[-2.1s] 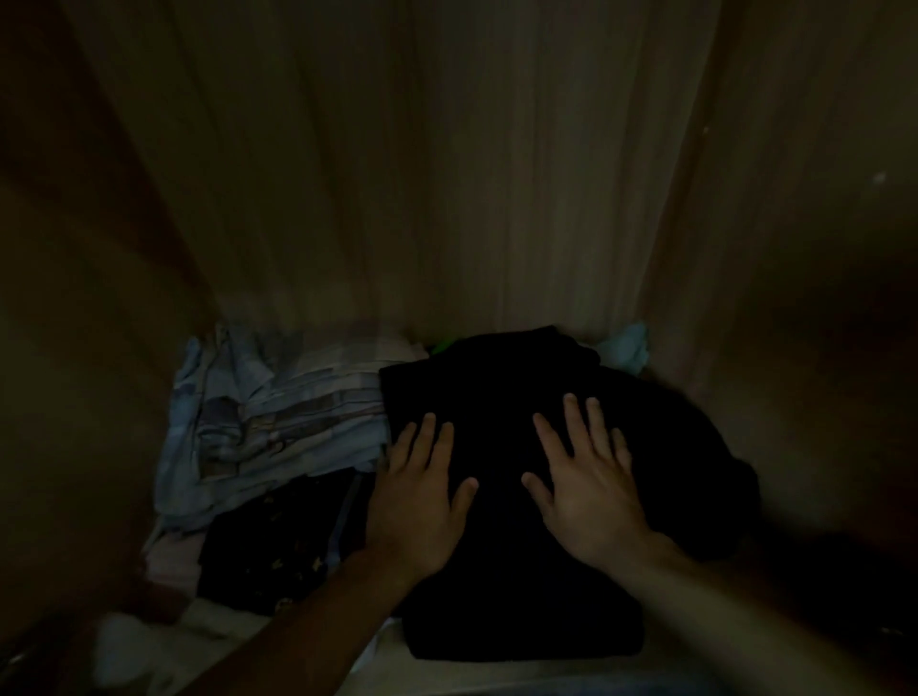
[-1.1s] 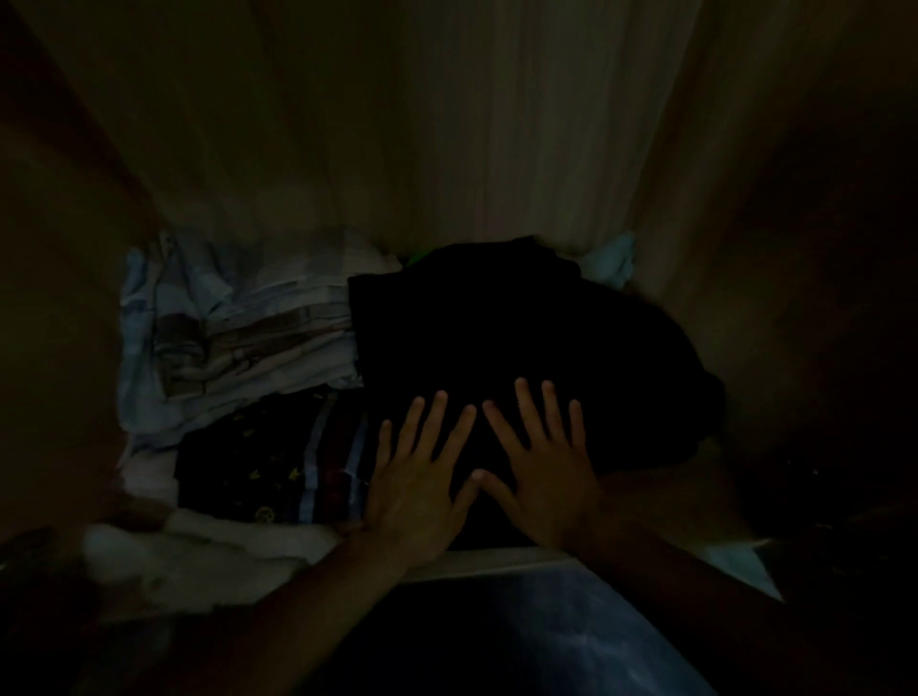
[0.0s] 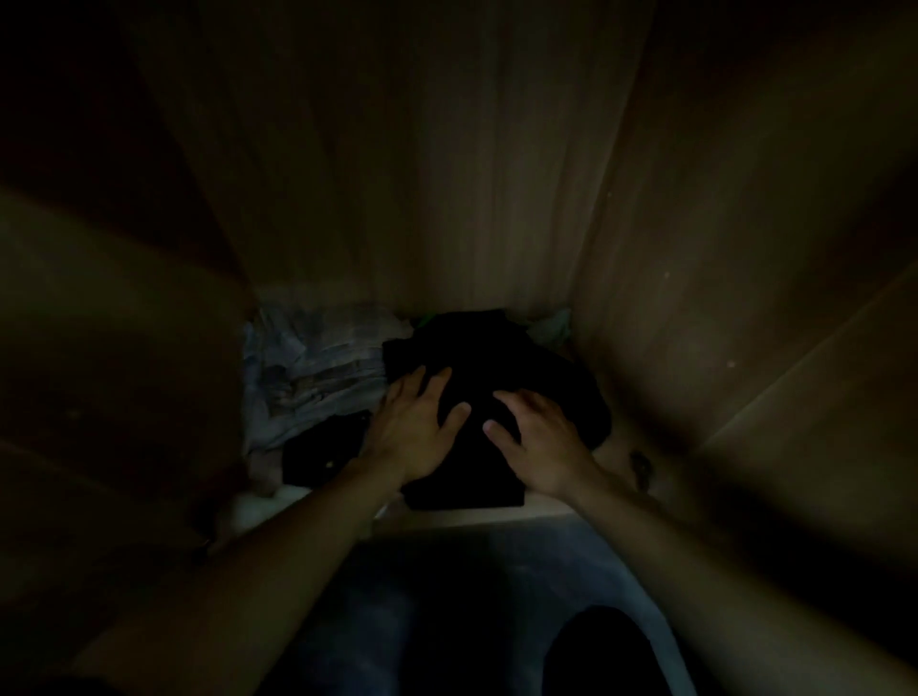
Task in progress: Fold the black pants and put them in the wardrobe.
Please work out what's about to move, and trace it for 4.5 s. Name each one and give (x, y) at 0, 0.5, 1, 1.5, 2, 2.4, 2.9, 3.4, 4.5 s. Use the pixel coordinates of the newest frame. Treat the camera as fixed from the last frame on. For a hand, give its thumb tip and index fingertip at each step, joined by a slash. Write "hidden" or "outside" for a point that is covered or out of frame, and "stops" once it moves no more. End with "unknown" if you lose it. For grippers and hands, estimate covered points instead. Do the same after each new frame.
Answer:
left hand: (465, 401)/(446, 364) (416, 2)/(374, 61) unknown
right hand: (488, 420)/(496, 390) outside/(611, 19) unknown

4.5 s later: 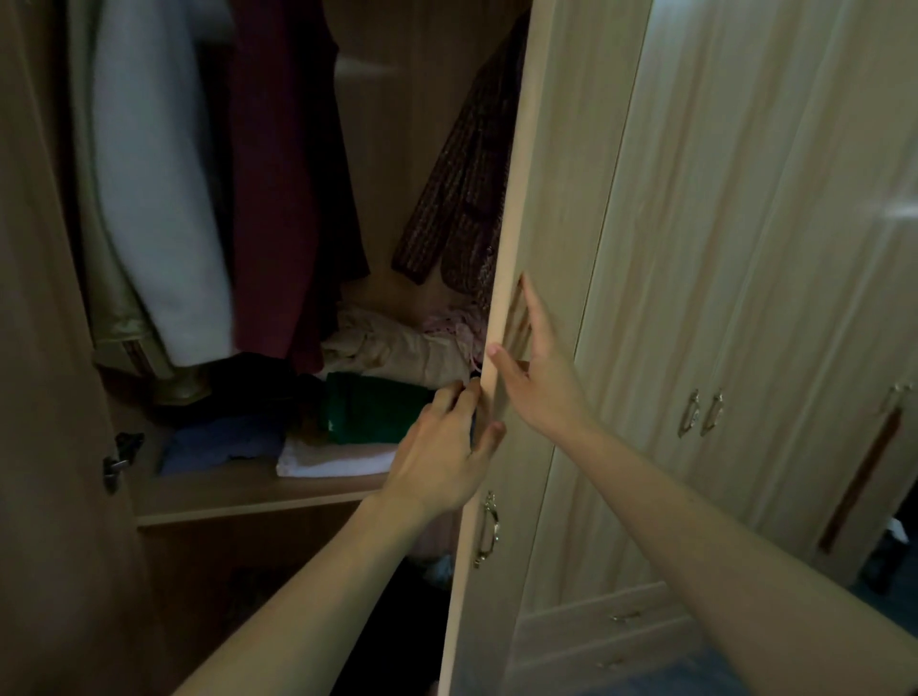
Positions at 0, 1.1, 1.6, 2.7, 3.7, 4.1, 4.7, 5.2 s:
light wood wardrobe door with metal handle: (542, 316) (499, 294) (491, 297) (490, 305) stops
light wood wardrobe door with metal handle: (46, 416) (46, 416) (46, 416) (46, 416) (46, 416) (46, 416) outside outside
left hand: (500, 419)/(477, 377) (372, 372)/(386, 330) (364, 362)/(378, 319) (353, 354)/(361, 307) (230, 402)/(227, 338) outside outside outside
right hand: (491, 345)/(530, 274) (400, 332)/(433, 266) (387, 323)/(417, 260) (388, 317)/(409, 257) (293, 406)/(308, 366) (25, 451)/(87, 347) outside (50, 433)/(124, 333)

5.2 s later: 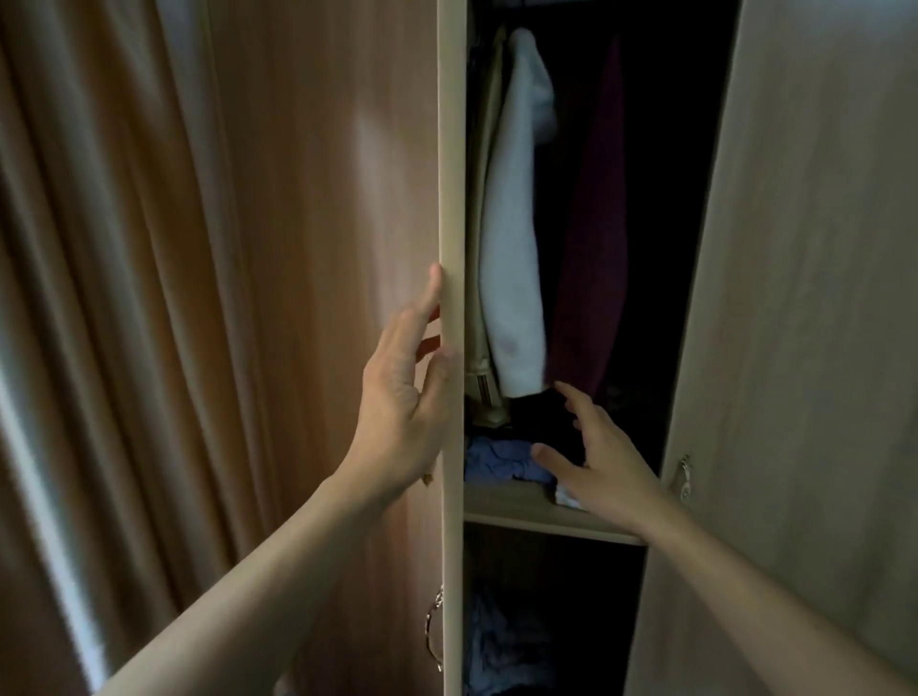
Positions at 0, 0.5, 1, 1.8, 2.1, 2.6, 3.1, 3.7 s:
light wood wardrobe door with metal handle: (453, 344) (529, 349) (580, 344) (569, 345) (567, 339) (566, 332) (564, 323) (561, 323)
left hand: (445, 342)/(429, 271) (598, 341)/(589, 281) (697, 348)/(689, 290) (669, 378)/(691, 297) (669, 368)/(694, 291) (665, 360)/(686, 288) (669, 375)/(678, 287) (660, 374)/(671, 287)
right hand: (529, 445)/(555, 377) (580, 514)/(582, 394) (683, 468)/(686, 375) (690, 407)/(702, 354) (691, 397)/(698, 349) (693, 389)/(696, 347) (682, 382)/(722, 305) (688, 389)/(721, 306)

